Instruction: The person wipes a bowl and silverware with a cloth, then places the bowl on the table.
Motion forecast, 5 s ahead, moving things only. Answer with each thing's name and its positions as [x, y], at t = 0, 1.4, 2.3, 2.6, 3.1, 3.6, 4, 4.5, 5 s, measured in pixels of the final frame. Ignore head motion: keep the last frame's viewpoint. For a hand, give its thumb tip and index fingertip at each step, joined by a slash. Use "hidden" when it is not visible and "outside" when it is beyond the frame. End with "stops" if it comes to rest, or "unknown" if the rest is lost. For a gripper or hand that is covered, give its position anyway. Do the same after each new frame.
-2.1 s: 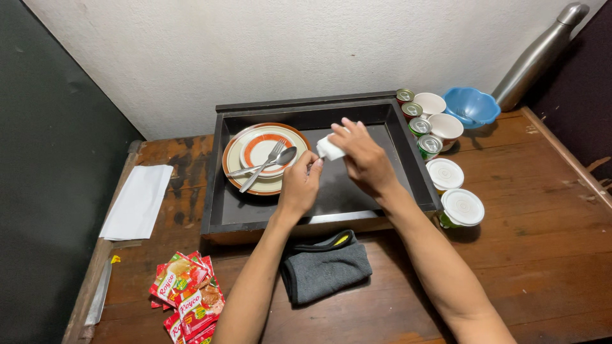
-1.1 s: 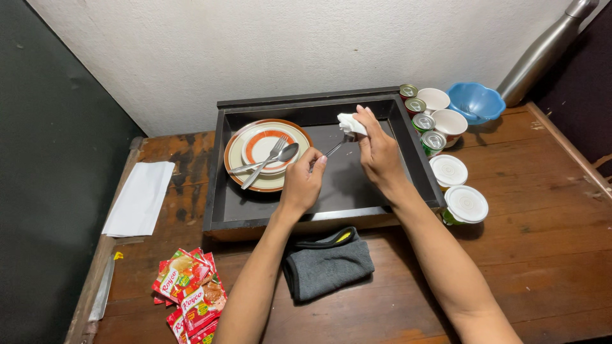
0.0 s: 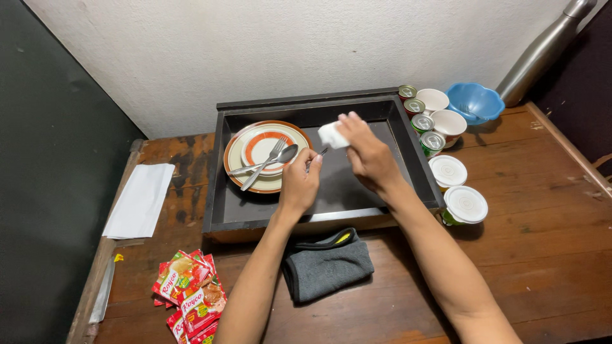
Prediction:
white tissue: [333, 135] [339, 126] [342, 127] [340, 127] [346, 125] [331, 145] [342, 126] [328, 146] [338, 128]
right hand: [350, 144]/[340, 123] [352, 145]/[346, 114] [358, 141]/[349, 114] [359, 141]/[349, 114] [362, 141]/[354, 113] [355, 145]/[337, 127] [363, 142]/[352, 114] [353, 146]/[336, 126] [357, 144]/[350, 116]

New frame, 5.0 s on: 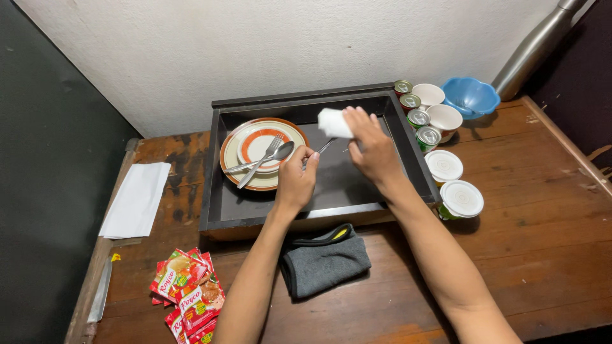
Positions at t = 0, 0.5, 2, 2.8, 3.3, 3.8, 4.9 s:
white tissue: [334, 123] [345, 120] [347, 138] [368, 123] [357, 133] [374, 120] [371, 123]
metal spoon: [324, 147] [324, 145] [325, 147] [333, 145] stops
left hand: [316, 154]/[315, 159] [316, 153]/[315, 162] [317, 153]/[317, 153] [324, 155]/[327, 163] [327, 157]/[329, 167] [329, 159]/[330, 168] [323, 155]/[328, 171]
right hand: [354, 140]/[346, 112] [365, 127]/[354, 107] [357, 133]/[348, 125] [359, 120]/[366, 117] [350, 132]/[351, 131] [369, 117]/[363, 123] [366, 121]/[366, 118]

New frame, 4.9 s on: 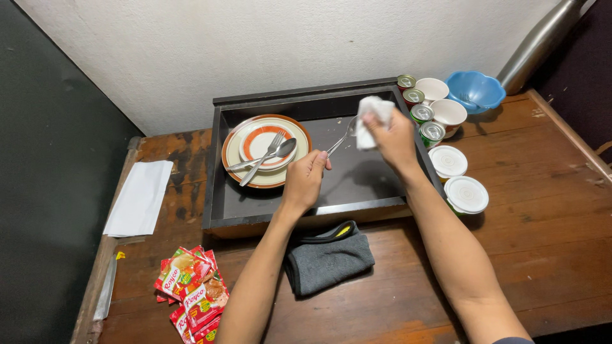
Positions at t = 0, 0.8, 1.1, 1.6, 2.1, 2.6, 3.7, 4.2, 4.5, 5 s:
white tissue: [372, 119] [333, 150] [340, 140] [326, 148] [352, 129] [371, 103] [325, 136] [318, 142] [319, 145] [324, 132]
metal spoon: [338, 143] [323, 156] [324, 144] [319, 151] [336, 142] [322, 142] [316, 150] [320, 145] [321, 143] [315, 146]
left hand: [323, 152]/[328, 169] [323, 154]/[315, 158] [318, 150]/[309, 151] [317, 149]/[310, 155] [323, 154]/[321, 158] [304, 155]/[302, 158] [300, 157]/[300, 161] [300, 153]/[300, 159] [301, 152]/[303, 153] [296, 153]/[296, 160]
right hand: [366, 117]/[366, 113] [340, 147]/[329, 142] [348, 134]/[339, 129] [337, 148]/[323, 142] [346, 122]/[338, 115] [370, 114]/[366, 92] [335, 143]/[318, 124] [327, 147]/[306, 134] [320, 161]/[302, 144] [334, 142]/[317, 125]

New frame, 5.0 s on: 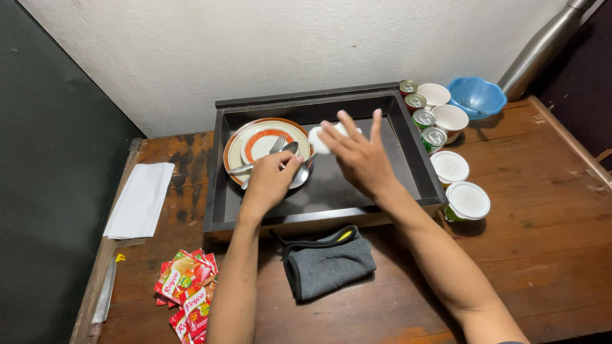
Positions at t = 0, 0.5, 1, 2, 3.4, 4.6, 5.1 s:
white tissue: [327, 138] [328, 142] [352, 135] [361, 117] [347, 129] [353, 118] [345, 133]
metal spoon: [318, 151] [320, 153] [356, 125] [335, 144] [338, 147] [341, 148] [339, 153]
left hand: [299, 158]/[299, 165] [303, 160]/[303, 165] [301, 155]/[306, 152] [318, 167]/[323, 173] [325, 167]/[328, 173] stops
right hand: [337, 147]/[321, 131] [330, 151]/[320, 135] [352, 129]/[342, 125] [371, 121]/[363, 105] [352, 139]/[335, 123] [368, 132]/[355, 107] [349, 144]/[339, 131]

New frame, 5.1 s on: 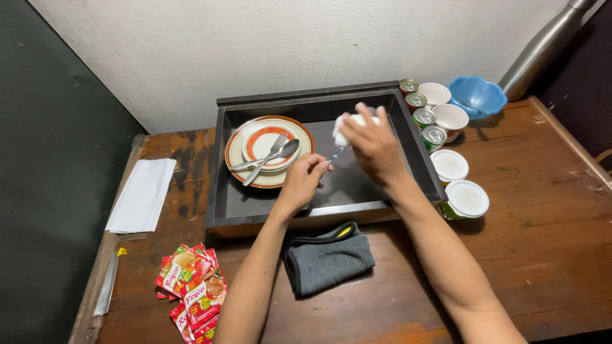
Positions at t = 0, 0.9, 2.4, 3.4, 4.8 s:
white tissue: [348, 128] [348, 118] [350, 115] [346, 123] [381, 125]
metal spoon: [341, 148] [335, 143] [340, 143] [341, 146] [381, 129]
left hand: [327, 163]/[330, 169] [325, 159]/[331, 165] [329, 161]/[332, 169] [329, 162]/[333, 170] [352, 152]/[349, 158]
right hand: [352, 139]/[342, 126] [360, 132]/[343, 114] [367, 133]/[351, 112] [362, 135]/[343, 121] [384, 121]/[378, 113]

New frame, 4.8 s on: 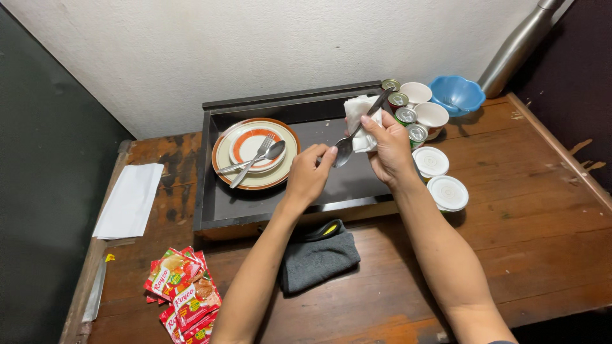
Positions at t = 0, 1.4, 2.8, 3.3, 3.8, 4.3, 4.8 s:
white tissue: [361, 122] [356, 142] [351, 153] [347, 142] [418, 154] [478, 166] [500, 147]
metal spoon: [361, 126] [349, 124] [344, 161] [338, 149] [355, 128] [443, 122] [487, 118]
left hand: [334, 149]/[333, 155] [315, 149]/[321, 155] [339, 171]/[338, 169] [334, 161]/[340, 173] [362, 141]/[364, 139] [434, 133]/[434, 124] [429, 153]/[431, 132]
right hand: [365, 118]/[359, 110] [357, 143]/[353, 141] [364, 153]/[352, 146] [353, 144]/[352, 141] [415, 152]/[410, 144] [474, 147]/[464, 153] [500, 124]/[491, 129]

